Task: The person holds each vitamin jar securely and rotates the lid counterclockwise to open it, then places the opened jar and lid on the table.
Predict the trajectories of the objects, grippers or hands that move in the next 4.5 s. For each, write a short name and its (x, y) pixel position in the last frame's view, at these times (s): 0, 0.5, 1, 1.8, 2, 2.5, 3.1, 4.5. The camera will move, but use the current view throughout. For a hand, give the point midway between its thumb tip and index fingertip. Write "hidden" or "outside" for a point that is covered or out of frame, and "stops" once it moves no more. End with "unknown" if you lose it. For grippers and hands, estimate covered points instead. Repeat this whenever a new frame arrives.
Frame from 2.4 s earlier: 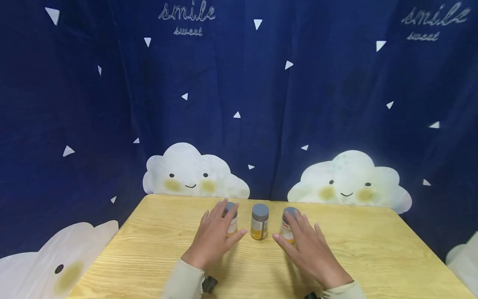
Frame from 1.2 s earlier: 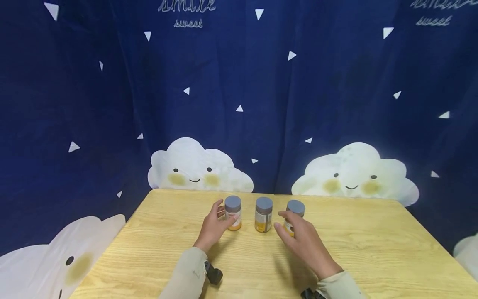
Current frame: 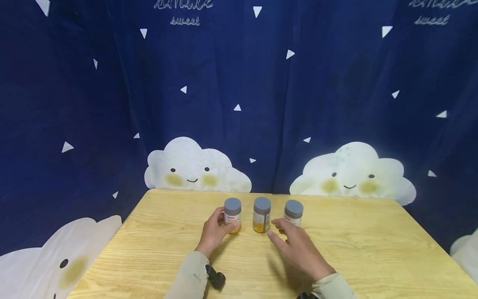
vitamin jar with white and orange label: (233, 219) (236, 225) (247, 233) (264, 250) stops
gray jar lid with orange interior: (233, 205) (238, 210) (252, 219) (273, 234) stops
left hand: (236, 215) (240, 220) (251, 228) (270, 245) (272, 245) (275, 244) (274, 247) (272, 249)

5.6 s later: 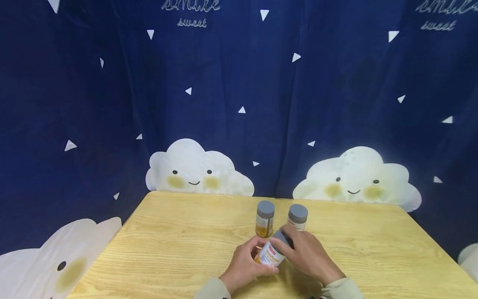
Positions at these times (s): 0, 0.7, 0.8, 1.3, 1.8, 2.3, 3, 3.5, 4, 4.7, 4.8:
right hand: (277, 239) (278, 239) (278, 239) (277, 240) (278, 235) (278, 237) (281, 235) (280, 237) (279, 236) (283, 232) (283, 233)

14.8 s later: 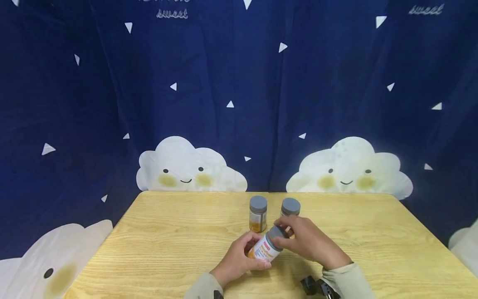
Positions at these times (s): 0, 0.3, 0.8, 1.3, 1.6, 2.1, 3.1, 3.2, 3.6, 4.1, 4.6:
vitamin jar with white and orange label: (266, 248) (267, 248) (266, 248) (267, 249) (266, 248) (265, 248) (265, 244) (264, 244) (258, 240) (239, 232) (220, 218)
gray jar lid with orange interior: (276, 236) (278, 236) (276, 236) (277, 235) (277, 235) (278, 235) (288, 226) (289, 227) (297, 243) (299, 253) (301, 255)
left hand: (269, 251) (269, 250) (269, 250) (269, 251) (269, 250) (269, 250) (268, 246) (267, 245) (260, 242) (243, 232) (225, 219)
right hand: (275, 233) (277, 234) (273, 226) (274, 235) (272, 233) (275, 235) (285, 227) (286, 227) (294, 243) (296, 252) (298, 255)

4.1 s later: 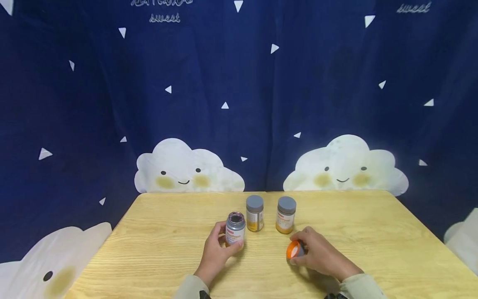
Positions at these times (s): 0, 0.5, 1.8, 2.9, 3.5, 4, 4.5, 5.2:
vitamin jar with white and orange label: (235, 231) (217, 218) (215, 213) stops
left hand: (240, 231) (222, 219) (219, 214) (217, 212) (210, 194) (246, 202) (254, 208) (258, 212)
right hand: (292, 250) (294, 252) (297, 259) (294, 256) stops

